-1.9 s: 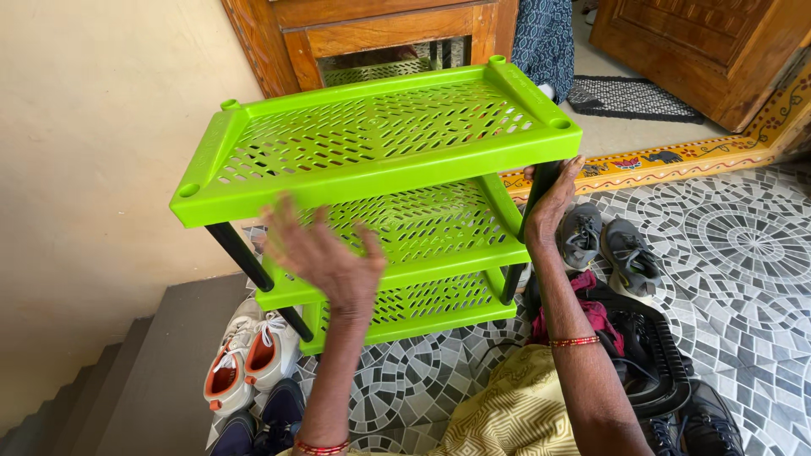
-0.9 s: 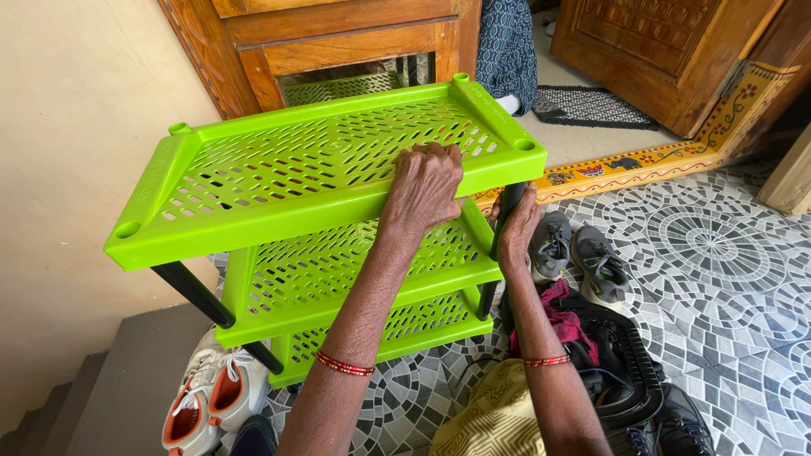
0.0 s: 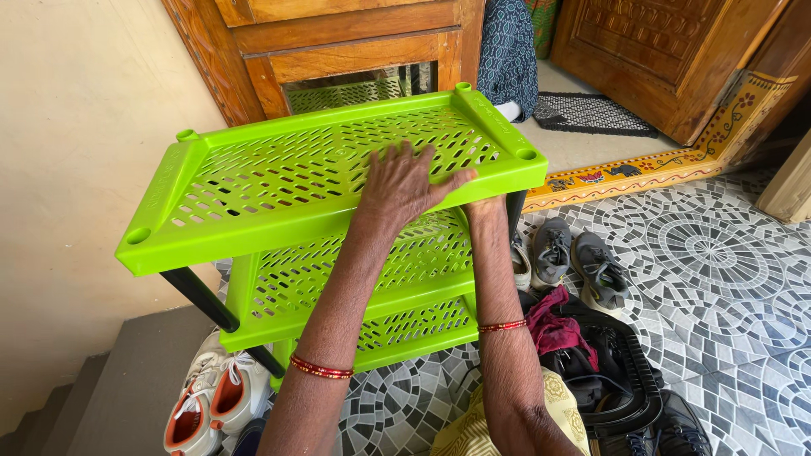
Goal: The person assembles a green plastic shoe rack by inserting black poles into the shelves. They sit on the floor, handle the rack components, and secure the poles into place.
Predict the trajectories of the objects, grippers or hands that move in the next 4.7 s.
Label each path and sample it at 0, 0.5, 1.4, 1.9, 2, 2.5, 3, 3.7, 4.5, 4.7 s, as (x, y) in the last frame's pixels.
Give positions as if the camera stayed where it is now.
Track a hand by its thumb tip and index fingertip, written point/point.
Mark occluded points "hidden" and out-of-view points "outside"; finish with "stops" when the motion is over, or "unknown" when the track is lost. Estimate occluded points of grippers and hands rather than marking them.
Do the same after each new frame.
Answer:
green perforated plastic shelf: (335, 170) (339, 174) (340, 166) (349, 165) (356, 166) (354, 161) (354, 161) (344, 154) (373, 149) (382, 147)
green shoe rack with black poles: (355, 272) (355, 272) (368, 269) (370, 269) (374, 270) (372, 264) stops
left hand: (470, 183)/(428, 148) (465, 229)/(442, 156) (512, 245)/(504, 237) (512, 245)/(505, 234) (512, 245)/(505, 233) (455, 287)/(445, 270) (316, 265)/(288, 255) (260, 230)/(252, 230) (257, 232)/(250, 235) (258, 234)/(250, 237)
right hand: (488, 152)/(481, 130) (486, 153)/(465, 134) (464, 143)/(460, 140) (496, 137)/(471, 119) (489, 149)/(467, 133) (463, 199)/(436, 195) (399, 211)/(371, 211) (310, 179)/(293, 178) (299, 171)/(276, 165) (307, 175)/(288, 166)

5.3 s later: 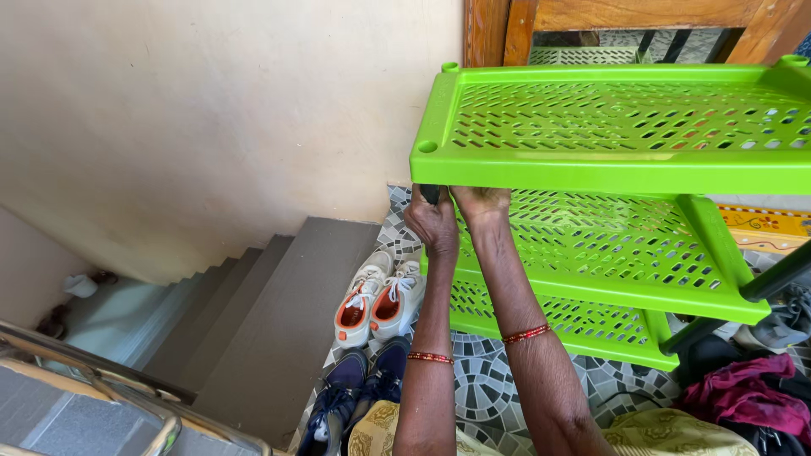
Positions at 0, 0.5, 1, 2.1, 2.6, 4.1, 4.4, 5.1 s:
green perforated plastic shelf: (627, 118) (625, 110) (632, 107) (643, 120) (607, 118) (537, 158) (536, 152) (616, 137)
left hand: (442, 177)/(431, 180) (444, 176)/(431, 174) (444, 170)/(432, 173) (451, 178)/(450, 181) (422, 187)/(407, 187) (642, 259)/(622, 231) (629, 268)/(624, 237) (554, 254)/(550, 246)
right hand: (503, 146)/(481, 134) (507, 154)/(489, 135) (505, 156)/(491, 148) (535, 128)/(504, 107) (603, 216)/(568, 200) (702, 172)/(689, 161) (704, 157)/(692, 146) (636, 159)/(627, 151)

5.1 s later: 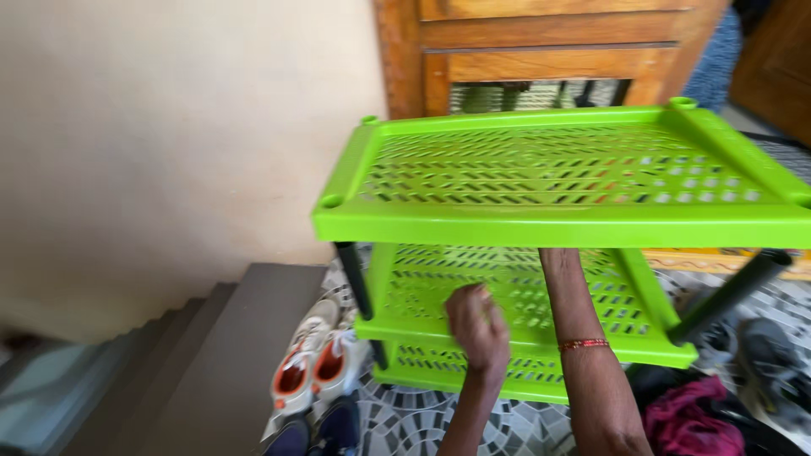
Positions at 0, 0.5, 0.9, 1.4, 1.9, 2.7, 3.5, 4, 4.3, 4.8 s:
green perforated plastic shelf: (545, 171) (584, 170) (582, 174) (586, 185) (597, 171) (591, 230) (620, 277) (645, 308) (689, 320) outside
left hand: (486, 292)/(482, 284) (390, 273)/(387, 279) (385, 271)/(383, 281) (388, 276)/(385, 289) (386, 275)/(384, 287) (386, 259)/(385, 271) (390, 310)/(373, 310) (417, 406)/(427, 366) (432, 404)/(444, 360) (538, 416)/(532, 386)
right hand: (564, 191)/(556, 183) (460, 205)/(460, 200) (460, 207)/(463, 202) (445, 221)/(447, 213) (445, 218)/(448, 209) (481, 355)/(476, 336) outside/(523, 436) (549, 444)/(538, 405) (590, 454)/(581, 414) outside

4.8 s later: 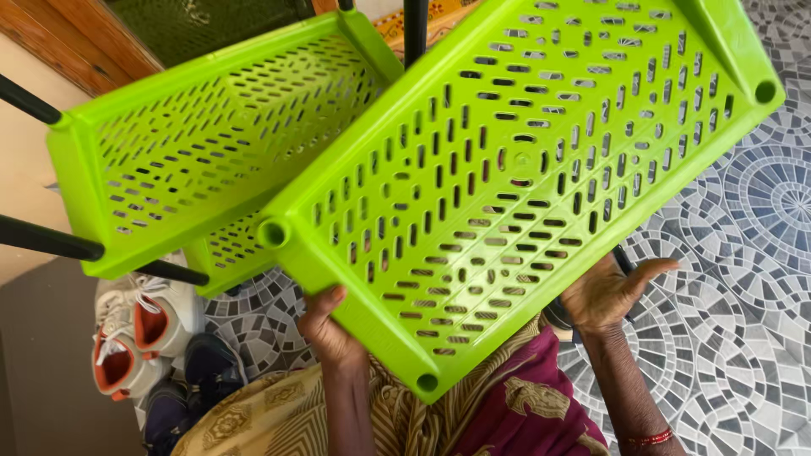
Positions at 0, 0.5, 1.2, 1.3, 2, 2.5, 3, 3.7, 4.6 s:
green perforated plastic shelf: (520, 165) (594, 193) (564, 122) (556, 118) (549, 129) (560, 151) (585, 141) stops
green shoe rack with black poles: (228, 139) (228, 139) (228, 139) (228, 139) (228, 139) (228, 139) (296, 123) (278, 128) (250, 142)
black plastic pole: (416, 28) (416, 28) (416, 28) (416, 28) (416, 28) (416, 28) (416, 28) (416, 28) (433, 45)
left hand: (339, 287)/(332, 264) (473, 215)/(464, 205) (463, 193)/(448, 175) (457, 192)/(443, 175) (459, 187)/(451, 179) (383, 212)/(379, 201) (303, 203)/(270, 181) (302, 212)/(268, 192) (369, 172)/(327, 115)
right hand: (665, 269)/(582, 215) (663, 250)/(650, 231) (602, 164)/(599, 162) (590, 157)/(588, 154) (564, 162)/(588, 155) (548, 179)/(584, 158) (364, 159)/(366, 133) (399, 177)/(373, 141) (416, 89)/(423, 84)

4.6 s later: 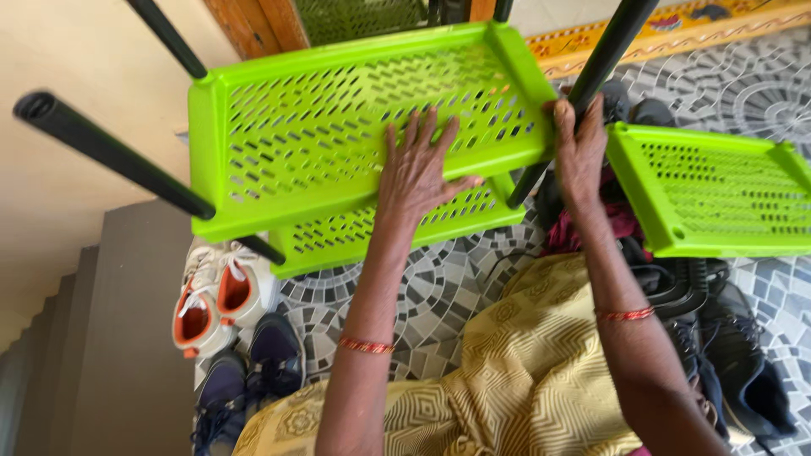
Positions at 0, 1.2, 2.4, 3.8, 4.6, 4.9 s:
green shoe rack with black poles: (367, 133) (433, 141) (351, 131) stops
black plastic pole: (606, 57) (635, 55) (597, 46) (591, 32) (594, 33) (589, 27)
left hand: (481, 185)/(451, 118) (464, 170)/(436, 142) (535, 163)/(512, 96) (518, 177)/(524, 91) (538, 180)/(526, 90) (533, 177)/(518, 93)
right hand: (563, 104)/(568, 100) (443, 372)/(442, 369) (570, 74)/(578, 70) (544, 45)/(555, 72) (540, 53)/(543, 84) (533, 71)/(548, 90)

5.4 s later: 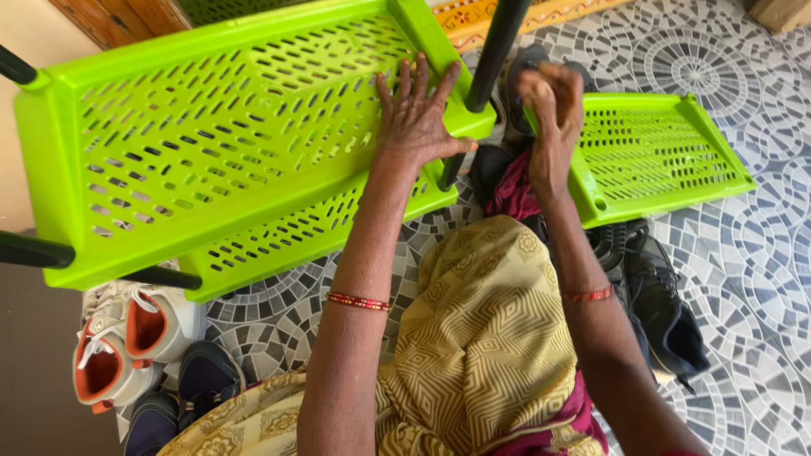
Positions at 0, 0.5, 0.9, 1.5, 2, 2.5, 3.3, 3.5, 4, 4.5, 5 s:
green shoe rack with black poles: (247, 127) (247, 127) (247, 127) (247, 127) (288, 121) (293, 115) (262, 117) stops
black plastic pole: (497, 51) (497, 51) (497, 51) (523, 5) (520, 28) (514, 49) outside outside outside outside outside
left hand: (474, 153)/(454, 62) (477, 155)/(458, 63) (475, 159)/(466, 71) (467, 155)/(463, 75) (348, 135)/(275, 113) (95, 211)/(51, 216) (455, 98)/(431, 59) (455, 99)/(431, 60) (457, 83)/(430, 50) stops
right hand: (529, 92)/(529, 90) (532, 190)/(529, 180) (510, 94)/(522, 70) (471, 54)/(491, 70) (483, 51)/(498, 66) (482, 46)/(491, 59) (473, 25)/(490, 48) (470, 33)/(493, 49) (480, 1)/(485, 47) (468, 25)/(490, 49) outside/(482, 29)

